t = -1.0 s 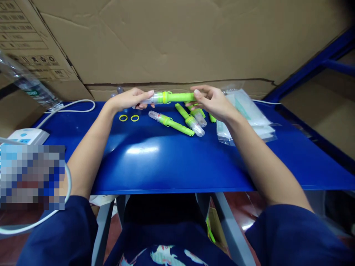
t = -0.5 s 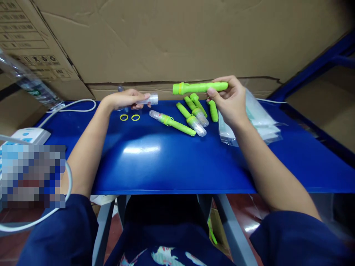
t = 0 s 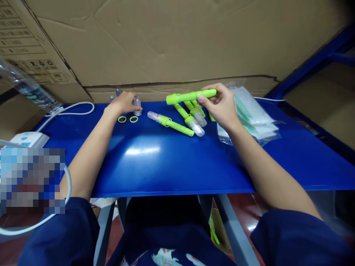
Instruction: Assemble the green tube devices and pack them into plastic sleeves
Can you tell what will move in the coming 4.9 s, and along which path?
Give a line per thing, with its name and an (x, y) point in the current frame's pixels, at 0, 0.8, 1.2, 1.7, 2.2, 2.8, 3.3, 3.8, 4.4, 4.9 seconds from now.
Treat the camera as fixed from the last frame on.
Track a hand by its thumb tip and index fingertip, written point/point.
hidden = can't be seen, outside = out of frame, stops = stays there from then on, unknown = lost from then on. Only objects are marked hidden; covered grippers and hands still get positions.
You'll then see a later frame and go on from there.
green tube body: (191, 96) (189, 98) (183, 101) (184, 101) (183, 103) (181, 106) (176, 106) (224, 86) (214, 104) hidden
yellow ring: (174, 99) (170, 102) (164, 103) (166, 103) (164, 104) (162, 101) (156, 98) (145, 106) (134, 118) (134, 122)
left hand: (141, 109)/(136, 103) (128, 112)/(119, 102) (160, 104)/(153, 95) (166, 109)/(164, 102) (170, 110)/(164, 103) (160, 105)/(161, 100) (152, 100)/(153, 101) (142, 104)/(140, 105) (134, 119)/(131, 116) (146, 105)/(142, 105)
right hand: (195, 96)/(203, 91) (190, 98)/(200, 94) (187, 98)/(196, 97) (188, 99)/(198, 100) (192, 102)/(199, 103) (181, 108)/(192, 107) (176, 110)/(185, 108) (222, 85)/(233, 87) (206, 107)/(209, 105) unknown

